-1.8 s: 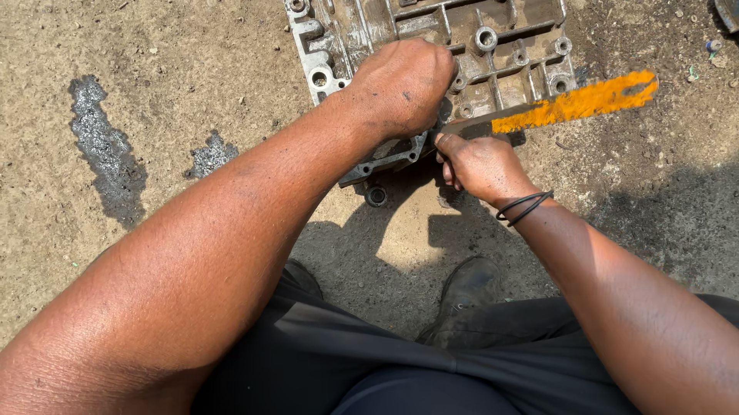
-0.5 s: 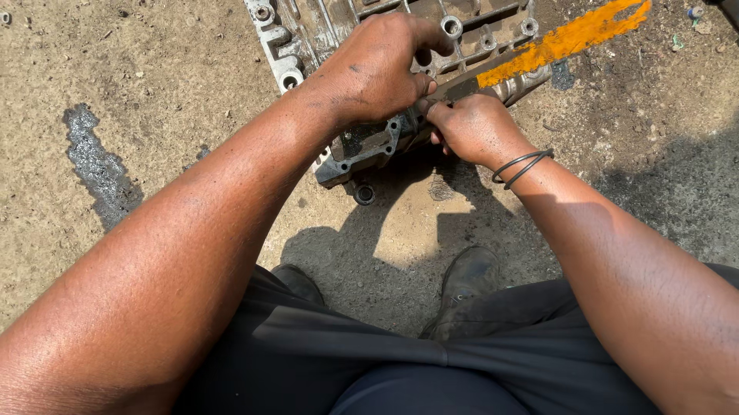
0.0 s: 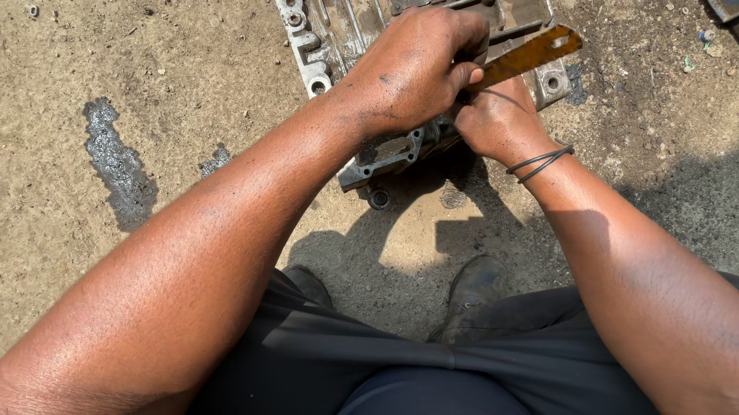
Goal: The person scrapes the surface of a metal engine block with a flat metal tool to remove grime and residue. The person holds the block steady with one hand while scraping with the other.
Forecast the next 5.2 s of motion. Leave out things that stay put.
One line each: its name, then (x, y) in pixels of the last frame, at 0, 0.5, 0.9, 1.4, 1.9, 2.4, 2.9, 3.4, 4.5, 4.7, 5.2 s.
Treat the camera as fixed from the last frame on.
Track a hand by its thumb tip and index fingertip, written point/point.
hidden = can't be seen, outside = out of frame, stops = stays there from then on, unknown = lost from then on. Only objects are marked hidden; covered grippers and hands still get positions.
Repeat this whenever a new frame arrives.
orange flat metal blade: (499, 69) (466, 35) (485, 35) (492, 58) (499, 40) outside (505, 16) (486, 28) (516, 9) (490, 16) (526, 2)
metal engine block casing: (421, 52) (421, 52) (421, 52) (421, 52) (424, 48) (422, 43) (425, 39) (416, 44) (412, 44) (415, 38) (407, 37)
left hand: (479, 70)/(470, 61) (473, 59)/(461, 22) (493, 52)/(481, 18) (492, 76)/(484, 40) (421, 32)/(411, 14) (388, 63)/(387, 48) (359, 97)/(357, 83) (367, 102)/(364, 89) (359, 110)/(359, 96) (362, 112)/(362, 95) (354, 117)/(353, 95)
right hand: (457, 109)/(463, 108) (440, 110)/(447, 112) (447, 100)/(452, 97) (443, 108)/(454, 111) (436, 98)/(446, 103) (487, 43)/(494, 70) (449, 67)/(456, 69) (435, 81)/(443, 87) (459, 66)/(463, 71) (434, 77)/(435, 75) (453, 52)/(465, 72)

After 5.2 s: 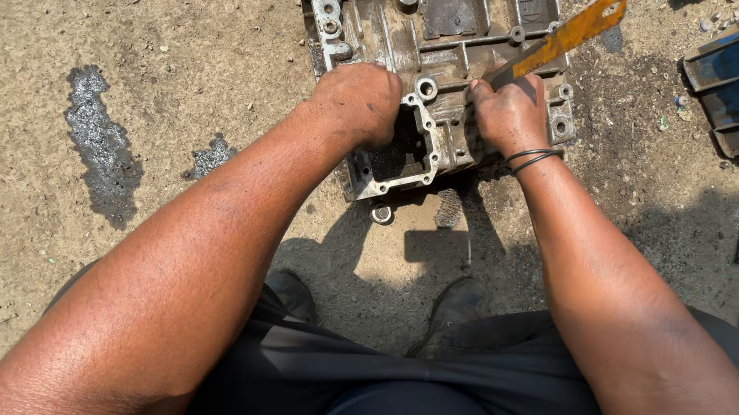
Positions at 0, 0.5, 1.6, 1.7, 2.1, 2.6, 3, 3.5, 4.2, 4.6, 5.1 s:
orange flat metal blade: (545, 51) (525, 47) (524, 40) (512, 43) (515, 38) (509, 29) (498, 52) (468, 89) hidden hidden hidden
metal engine block casing: (439, 63) (437, 63) (439, 60) (437, 60) (433, 67) (443, 64) (439, 63) (422, 79) (432, 72) (429, 70) (427, 55)
left hand: (373, 130)/(374, 109) (371, 127)/(372, 110) (368, 129)/(371, 112) (368, 129)/(372, 112) (370, 129)/(374, 109) (371, 128)/(377, 110) (375, 127)/(378, 108) (463, 123)/(459, 92) (480, 78)/(475, 71) (483, 99)/(477, 49) (485, 75)/(470, 68)
right hand: (472, 83)/(478, 103) (459, 83)/(462, 108) (456, 103)/(460, 112) (453, 103)/(456, 116) (472, 98)/(470, 97) (469, 96)/(473, 114) (442, 109)/(443, 110) (394, 91)/(408, 86) (436, 110)/(448, 89) (443, 111)/(455, 85) (412, 108)/(417, 100)

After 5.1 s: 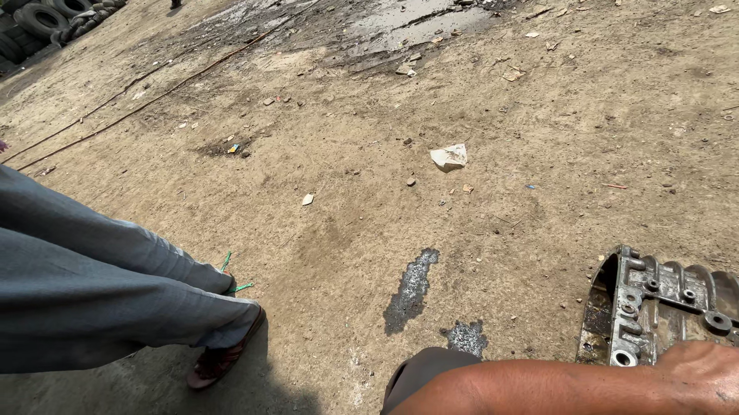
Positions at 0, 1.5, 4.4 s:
left hand: outside (708, 360)/(696, 353) unknown
right hand: (654, 382)/(662, 379) (683, 394)/(701, 392) (614, 342)/(625, 344)

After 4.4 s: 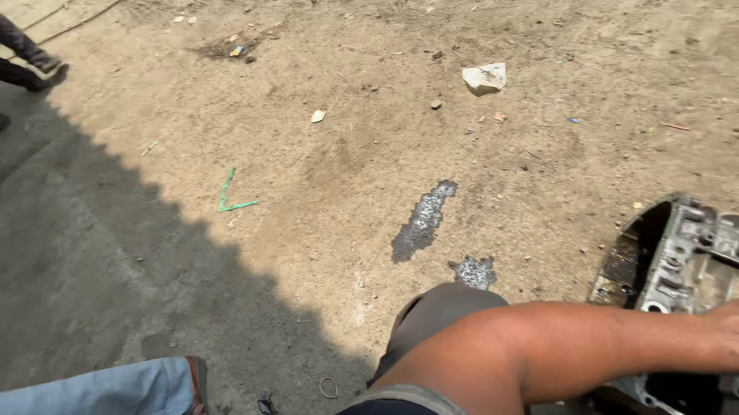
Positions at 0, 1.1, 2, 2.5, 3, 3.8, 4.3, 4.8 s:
right hand: (623, 311)/(634, 314) (729, 359)/outside (738, 357)/outside (712, 362)/(733, 371) (716, 366)/(728, 368) outside (734, 362)/outside outside

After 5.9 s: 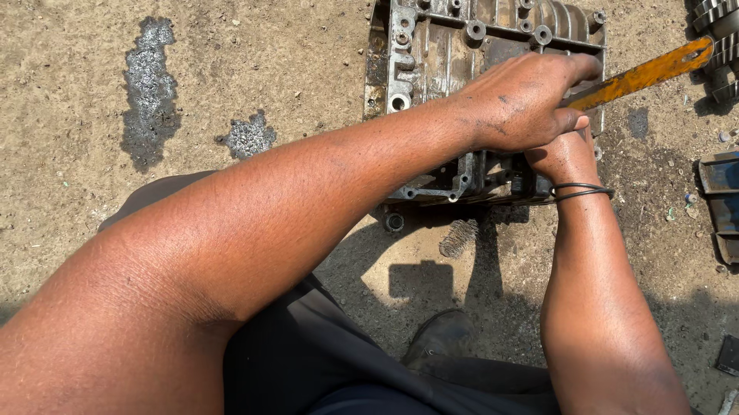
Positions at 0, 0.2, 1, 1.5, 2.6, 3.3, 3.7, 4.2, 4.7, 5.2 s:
orange flat metal blade: (612, 89) (602, 79) (606, 102) (606, 99) (581, 83) (524, 75) (564, 64) (575, 81) (570, 65) (578, 85)
left hand: (582, 120)/(593, 68) (578, 120)/(601, 50) (597, 127)/(607, 92) (596, 121)/(595, 103) (577, 104)/(573, 74) (557, 55)/(549, 42) (568, 83)/(573, 60) (569, 93)/(569, 74) (576, 89)/(575, 46) (568, 105)/(570, 77)
right hand: (517, 131)/(526, 119) (519, 131)/(529, 121) (520, 133)/(526, 114) (507, 135)/(515, 119) (483, 129)/(490, 119) (482, 134)/(491, 127) (487, 138)/(496, 127) (493, 128)/(505, 130) (477, 130)/(492, 120) (492, 139)/(494, 132)

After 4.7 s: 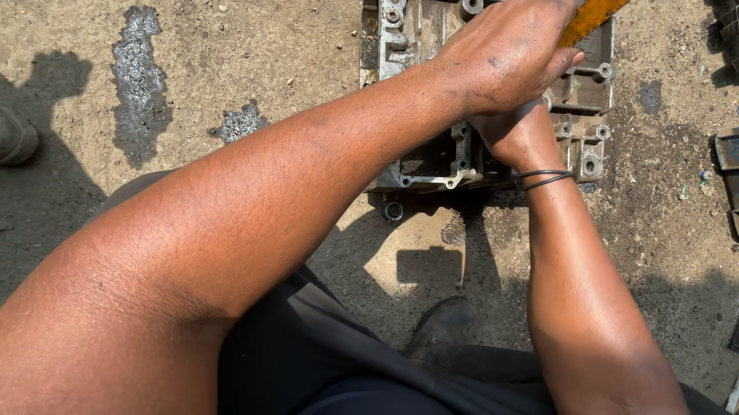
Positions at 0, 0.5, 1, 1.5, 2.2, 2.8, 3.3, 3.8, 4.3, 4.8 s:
orange flat metal blade: (573, 32) (581, 55) (573, 56) (584, 58) (572, 68) (566, 68) (584, 71) (571, 63) (584, 76) (577, 56)
left hand: (579, 58)/(578, 11) (571, 76)/(573, 45) (566, 75)/(588, 29) (574, 79)/(581, 38) (562, 84)/(571, 48) (567, 90)/(565, 60) (568, 90)/(566, 67) (562, 82)/(557, 67) (565, 85)/(577, 58) (569, 75)/(578, 50)
right hand: (475, 108)/(491, 97) (491, 117)/(493, 110) (498, 111)/(508, 107) (498, 111)/(509, 102) (490, 110)/(499, 100) (493, 109)/(500, 106) (487, 102)/(496, 99) (493, 104)/(503, 104) (495, 104)/(501, 94) (489, 103)/(497, 95)

